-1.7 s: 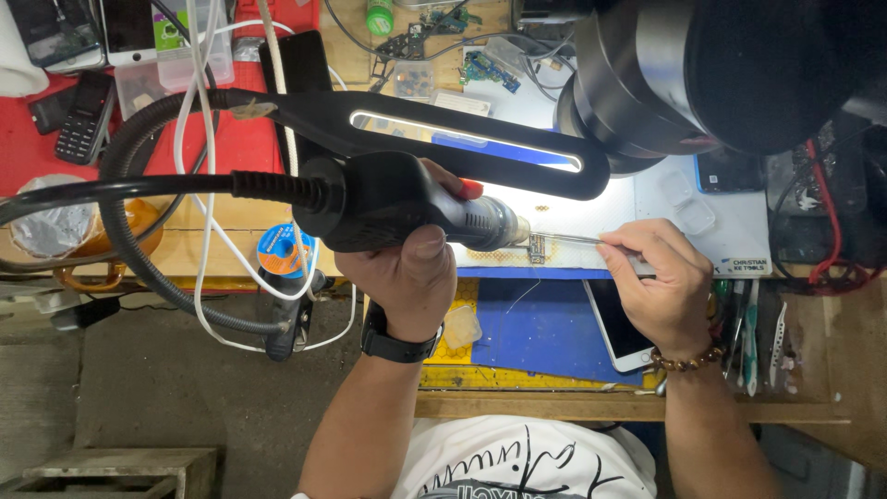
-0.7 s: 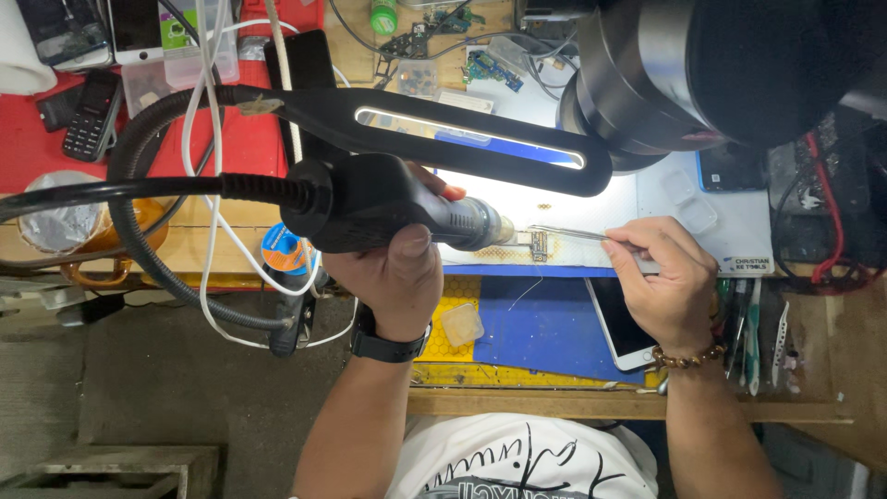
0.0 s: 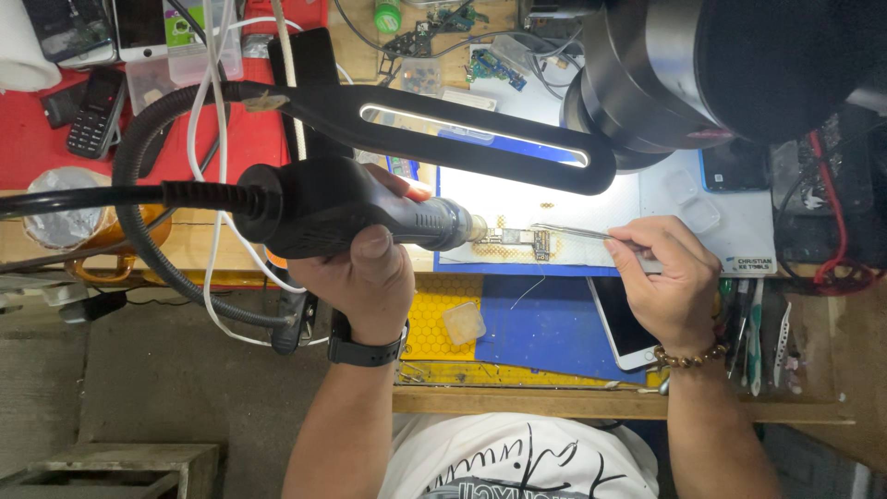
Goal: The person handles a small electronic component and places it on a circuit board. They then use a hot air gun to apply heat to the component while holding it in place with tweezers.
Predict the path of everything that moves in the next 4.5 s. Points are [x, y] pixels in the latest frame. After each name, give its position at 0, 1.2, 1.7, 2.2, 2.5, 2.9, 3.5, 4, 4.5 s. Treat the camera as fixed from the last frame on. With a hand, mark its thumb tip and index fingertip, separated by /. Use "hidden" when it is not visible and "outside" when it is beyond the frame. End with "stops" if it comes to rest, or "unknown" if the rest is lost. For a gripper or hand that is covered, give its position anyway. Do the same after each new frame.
black hot air gun: [355, 209] [377, 223] [402, 220] [427, 217] [438, 214] [421, 209] [358, 209] [374, 208] [352, 214]
left hand: [380, 244]/[364, 182] [403, 259]/[383, 191] [430, 262]/[412, 191] [456, 258]/[437, 184] [472, 259]/[452, 182] [455, 250]/[433, 179] [384, 240]/[366, 177] [410, 241]/[378, 169] [384, 253]/[357, 183]

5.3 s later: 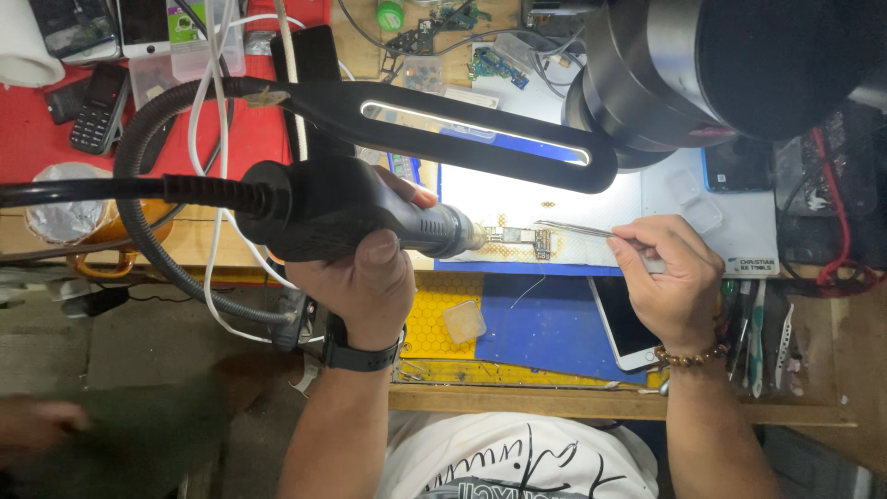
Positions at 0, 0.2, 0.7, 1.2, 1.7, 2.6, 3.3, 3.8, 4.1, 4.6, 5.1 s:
black hot air gun: [358, 212] [359, 212] [355, 205] [356, 201] [363, 196] [377, 198] [425, 206] [450, 211] [461, 216] [448, 211] [410, 209]
left hand: [386, 248]/[370, 179] [390, 249]/[373, 180] [390, 237]/[370, 170] [391, 235]/[372, 169] [399, 228]/[384, 171] [409, 232]/[386, 171] [459, 250]/[440, 175] [485, 256]/[450, 170] [497, 263]/[461, 177] [485, 258]/[444, 170] [442, 253]/[420, 179]

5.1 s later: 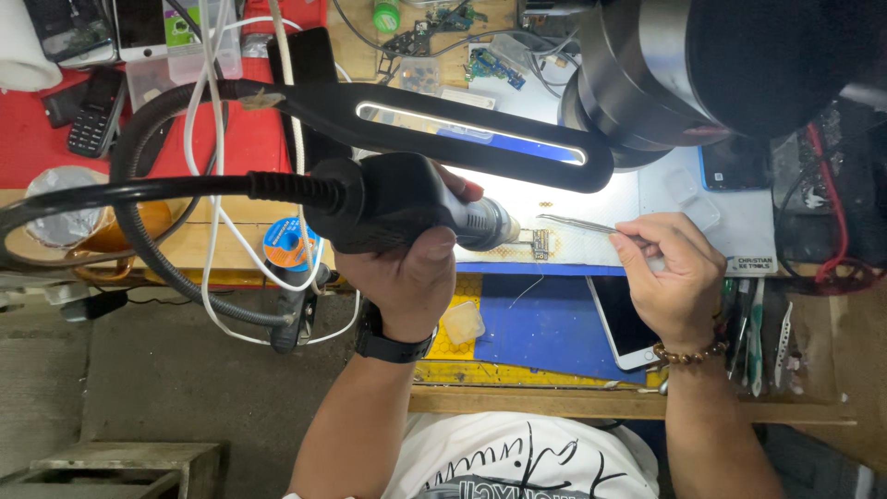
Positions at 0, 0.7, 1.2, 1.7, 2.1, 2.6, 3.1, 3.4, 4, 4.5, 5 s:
black hot air gun: [412, 207] [360, 205] [352, 209] [356, 213] [368, 213] [373, 203] [374, 202] [349, 200] [368, 213] [347, 213] [336, 211]
left hand: [444, 250]/[421, 176] [396, 237]/[366, 174] [387, 245]/[358, 173] [391, 250]/[373, 187] [398, 253]/[376, 181] [404, 238]/[379, 170] [405, 237]/[380, 169] [383, 230]/[364, 170] [398, 247]/[372, 180] [375, 251]/[361, 182] [367, 243]/[350, 178]

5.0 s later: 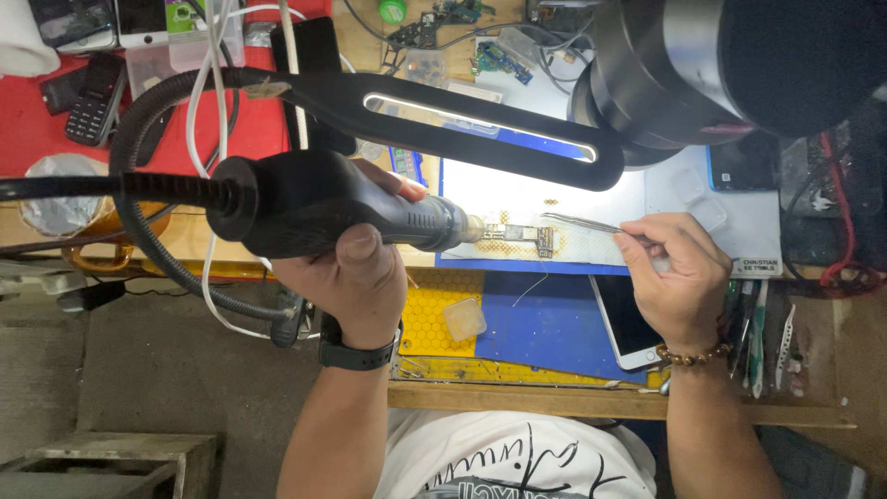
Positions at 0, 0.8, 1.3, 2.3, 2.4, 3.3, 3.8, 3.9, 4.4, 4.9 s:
metal tweezers: [608, 227] [564, 227] [558, 231] [561, 234] stops
right hand: [619, 234]/[626, 226] [577, 230]/[580, 223] [576, 235]/[579, 228] [578, 236]/[581, 231] [577, 236]/[580, 231] [577, 237]/[579, 230] stops

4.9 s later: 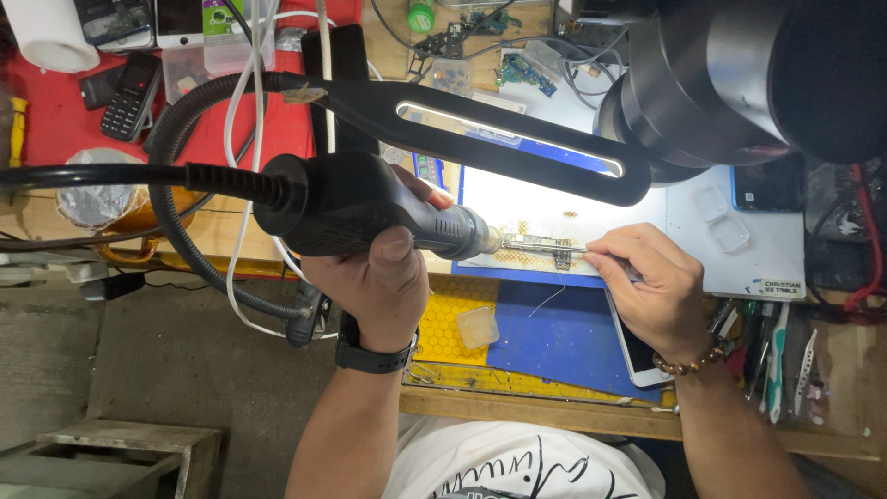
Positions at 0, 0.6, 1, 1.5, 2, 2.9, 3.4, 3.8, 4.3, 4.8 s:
black hot air gun: [371, 209] [372, 210] [376, 211] [385, 214] [381, 214] [382, 210] [383, 205] [388, 203] [390, 201] [397, 204]
left hand: [402, 245]/[384, 179] [401, 246]/[379, 182] [405, 247]/[386, 183] [413, 253]/[397, 187] [408, 251]/[390, 185] [410, 246]/[394, 180] [413, 243]/[400, 181] [419, 237]/[401, 176] [420, 236]/[397, 168] [429, 239]/[403, 169]
right hand: [589, 254]/[594, 246] [591, 253]/[595, 246] [593, 253]/[597, 246] [597, 255]/[603, 250] [595, 255]/[601, 250] [596, 253]/[602, 248] [599, 250]/[602, 247] [600, 250]/[603, 245] [603, 252]/[606, 247] [607, 253]/[612, 251]

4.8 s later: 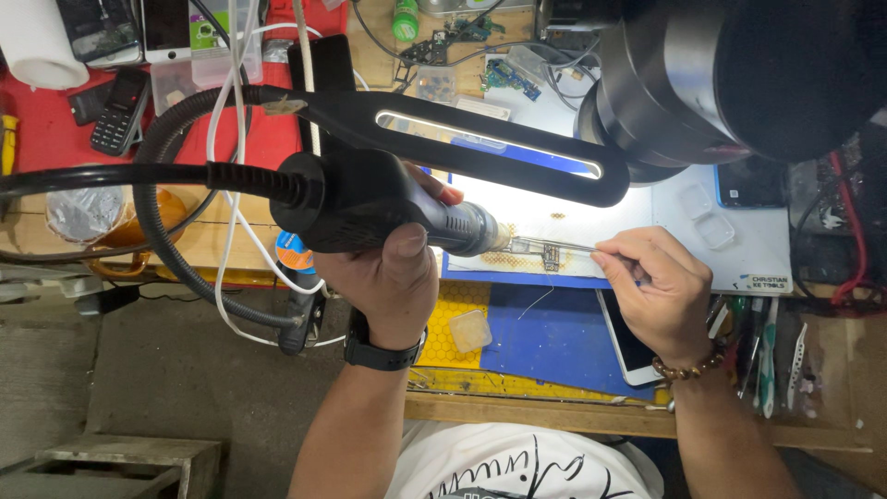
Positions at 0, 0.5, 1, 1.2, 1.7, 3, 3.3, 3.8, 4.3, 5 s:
black hot air gun: [385, 208] [389, 209] [388, 209] [387, 210] [386, 208] [376, 221] [397, 221] [436, 221] [467, 224] [391, 229]
metal tweezers: [583, 248] [585, 248] [584, 248] [584, 248] [584, 247] [584, 247] [583, 248] [596, 245] [618, 241] [620, 241]
left hand: [417, 241]/[391, 173] [419, 244]/[396, 176] [418, 243]/[399, 176] [420, 243]/[397, 175] [417, 244]/[395, 177] [406, 259]/[386, 190] [431, 261]/[410, 193] [470, 261]/[454, 193] [506, 267]/[465, 180] [420, 267]/[397, 195]
right hand: [598, 251]/[603, 248] [600, 252]/[604, 249] [599, 252]/[604, 249] [599, 252]/[604, 249] [598, 252]/[603, 247] [598, 250]/[603, 248] [598, 251]/[603, 246] [611, 247]/[616, 244] [634, 247]/[639, 244] [637, 245]/[642, 242]

